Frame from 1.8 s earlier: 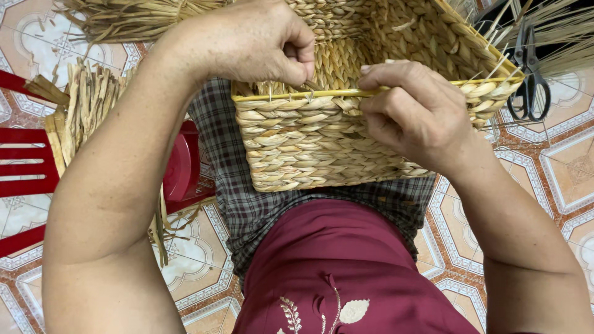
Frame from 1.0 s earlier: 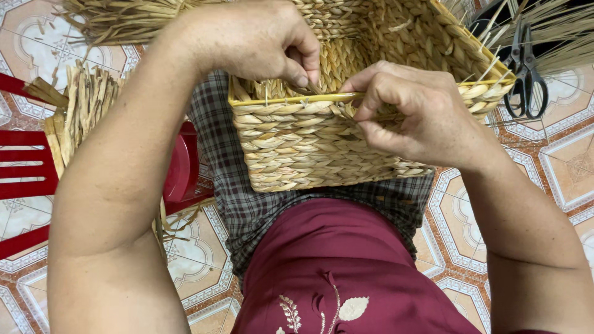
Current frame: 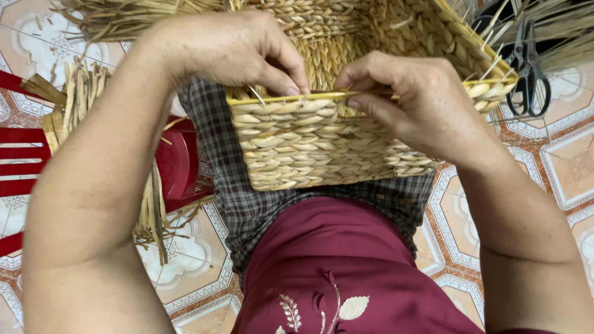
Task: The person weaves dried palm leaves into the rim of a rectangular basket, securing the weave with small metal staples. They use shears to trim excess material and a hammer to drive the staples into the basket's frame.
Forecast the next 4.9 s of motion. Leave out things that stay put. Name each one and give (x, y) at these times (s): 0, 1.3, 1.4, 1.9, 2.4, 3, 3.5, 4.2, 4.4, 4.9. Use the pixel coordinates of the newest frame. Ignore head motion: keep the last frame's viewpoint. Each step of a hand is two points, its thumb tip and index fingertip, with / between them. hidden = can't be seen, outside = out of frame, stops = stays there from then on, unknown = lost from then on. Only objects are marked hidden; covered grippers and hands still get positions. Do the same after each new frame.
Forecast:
rectangular woven basket: (353, 88) (331, 82) (331, 81) (333, 83) (332, 83) (333, 85) (331, 82) stops
left hand: (297, 94)/(308, 91) (275, 115)/(290, 92) (276, 112)/(291, 92) (285, 112)/(291, 96) (285, 97)/(283, 94) (295, 105)/(286, 111) (277, 115)/(247, 67) (275, 99)/(265, 90) (270, 103)/(266, 92) (263, 100)/(265, 86)
right hand: (353, 100)/(346, 79) (297, 63)/(291, 59) (304, 72)/(293, 68) (303, 87)/(292, 85) (298, 84)/(294, 79) (300, 66)/(286, 58) (317, 99)/(316, 97) (289, 102)/(297, 93) (293, 101)/(290, 98) (292, 100)/(284, 99)

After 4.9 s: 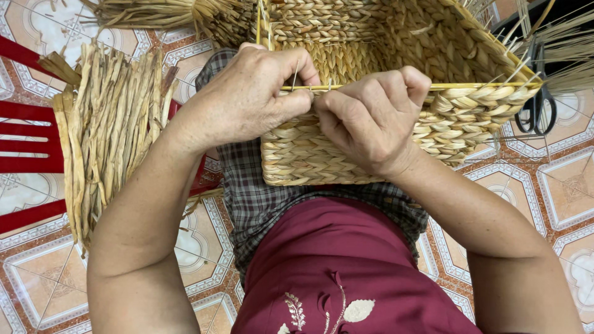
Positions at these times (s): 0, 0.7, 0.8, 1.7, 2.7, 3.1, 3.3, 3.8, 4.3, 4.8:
rectangular woven basket: (374, 82) (374, 85) (374, 87) (377, 85) (388, 84) (384, 87) (413, 89) (392, 89) (388, 84) (369, 81)
black-handled shears: (537, 83) (537, 83) (537, 83) (537, 83) (537, 83) (537, 83) (537, 83) (537, 83) (541, 100) (482, 163)
left hand: (304, 95)/(306, 82) (306, 102)/(307, 87) (308, 105)/(307, 88) (306, 97)/(314, 87) (296, 84)/(306, 74) (309, 77)/(338, 67) (319, 86)/(356, 50) (310, 100)/(314, 88) (295, 79)/(285, 67) (282, 100)/(276, 95)
right hand: (331, 98)/(327, 97) (337, 106)/(328, 98) (341, 109)/(339, 100) (342, 119)/(327, 99) (336, 81)/(348, 70) (483, 52)/(469, 50) outside (532, 138)/(550, 129) (535, 126)/(549, 117) (462, 191)/(493, 153)

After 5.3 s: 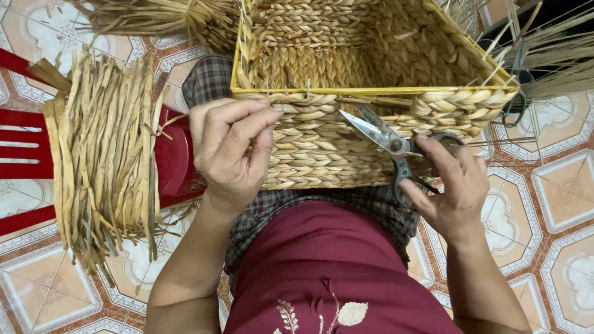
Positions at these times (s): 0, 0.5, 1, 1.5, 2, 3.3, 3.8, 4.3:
rectangular woven basket: (357, 85) (358, 85) (353, 86) (344, 85) (330, 84) (324, 81) (327, 82) (336, 81)
black-handled shears: (399, 145) (393, 139) (377, 133) (394, 135) (345, 102) (335, 82) (297, 90) (277, 183)
left hand: (270, 118)/(274, 110) (274, 116)/(277, 109) (289, 110)/(290, 102) (231, 116)/(227, 110) (247, 123)/(242, 102) (248, 125)/(241, 105) (251, 127)/(247, 107) (262, 105)/(262, 77)
right hand: (395, 177)/(424, 138) (390, 174)/(421, 137) (383, 166)/(407, 128) (409, 169)/(423, 127) (419, 158)/(405, 81) (405, 147)/(393, 73) (379, 126)/(354, 64) (343, 190)/(325, 146)

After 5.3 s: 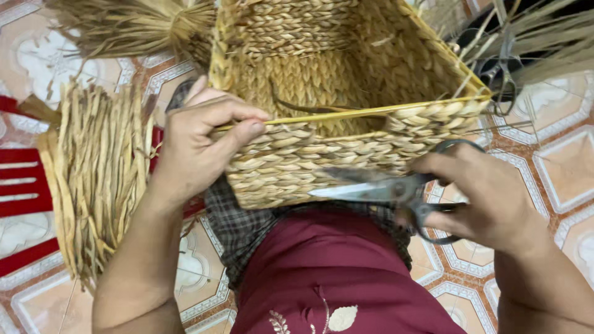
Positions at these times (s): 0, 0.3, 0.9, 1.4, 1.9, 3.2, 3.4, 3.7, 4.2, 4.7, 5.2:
rectangular woven basket: (334, 97) (329, 97) (331, 94) (329, 95) (331, 96) (317, 93) (314, 92) (322, 95) (323, 108) (333, 102) (311, 67)
black-handled shears: (403, 190) (552, 146) (479, 118) (478, 117) (487, 112) (416, 168) (425, 189) (489, 152) (476, 109) (467, 77) (416, 77)
left hand: (264, 125)/(263, 110) (302, 127)/(295, 104) (451, 90)/(449, 79) (455, 93)/(445, 85) (450, 73)/(457, 57) (411, 116)/(404, 109) (418, 123)/(429, 105) (402, 117)/(419, 84) (226, 58)/(198, 38) (231, 89)/(223, 27) (235, 70)/(209, 22)
right hand: (409, 216)/(422, 162) (526, 203)/(558, 140) (508, 158)/(482, 105) (515, 166)/(488, 107) (521, 153)/(508, 96) (421, 186)/(430, 149) (414, 195)/(444, 165) (453, 176)/(470, 148) (468, 118)/(452, 107) (439, 111)/(445, 89) (387, 89)/(415, 66)

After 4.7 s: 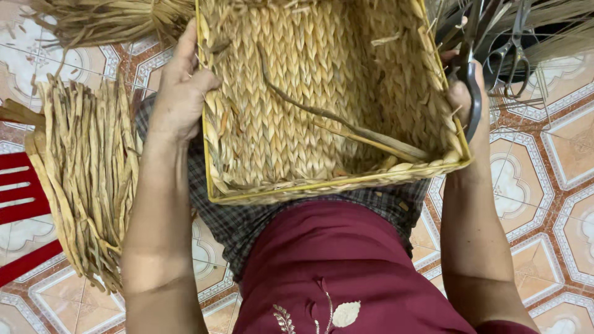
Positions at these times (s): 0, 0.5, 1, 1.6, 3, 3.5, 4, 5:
rectangular woven basket: (325, 88) (296, 54) (290, 73) (296, 87) (283, 93) stops
black-handled shears: (466, 51) (412, 54) (399, 61) (396, 136) (383, 117) (379, 118) (379, 119) (376, 125)
long brownish dried strand: (329, 116) (329, 116) (329, 116) (329, 116) (292, 64) (289, 66) (287, 74) (275, 85)
left hand: (215, 84)/(201, 17) (219, 62)/(184, 14) (215, 81)/(179, 47) (210, 65)/(187, 41) (353, 91)/(353, 90) (349, 90)/(354, 91) (350, 90)/(351, 92) (339, 86)/(339, 79)
right hand: (436, 91)/(443, 66) (381, 69)/(410, 42) (376, 74)/(397, 49) (388, 163)/(400, 128) (396, 140)/(384, 107) (395, 139)/(381, 110) (399, 143)/(389, 112) (385, 159)/(388, 117)

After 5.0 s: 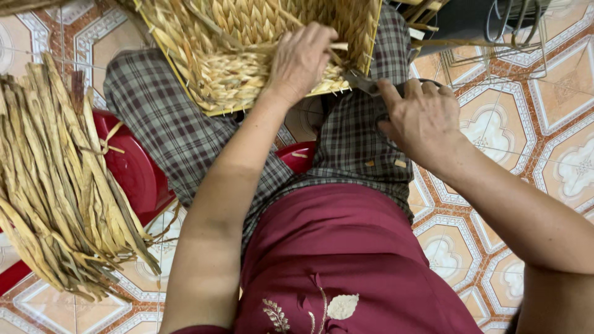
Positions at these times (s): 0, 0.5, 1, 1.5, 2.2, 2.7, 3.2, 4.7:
black-handled shears: (373, 87) (370, 84) (368, 103) (355, 106) (367, 108) (353, 103) (361, 103) (352, 97)
long brownish dried strand: (252, 47) (262, 26) (128, 115) outside (82, 200) stops
short yellowish dried strand: (291, 19) (291, 19) (291, 19) (291, 19) (291, 19) (327, 46) (294, 39) hidden
left hand: (325, 45)/(325, 36) (337, 49)/(334, 52) (281, 1)/(273, 9) outside (319, 58)/(309, 54) (329, 66)/(319, 60) (312, 41)/(307, 45) (286, 83)/(286, 75)
right hand: (384, 125)/(385, 77) (371, 120)/(378, 75) (369, 139)/(379, 94) (360, 134)/(364, 96) (366, 148)/(378, 102) (362, 141)/(364, 95) (367, 142)/(370, 96) (357, 121)/(361, 88)

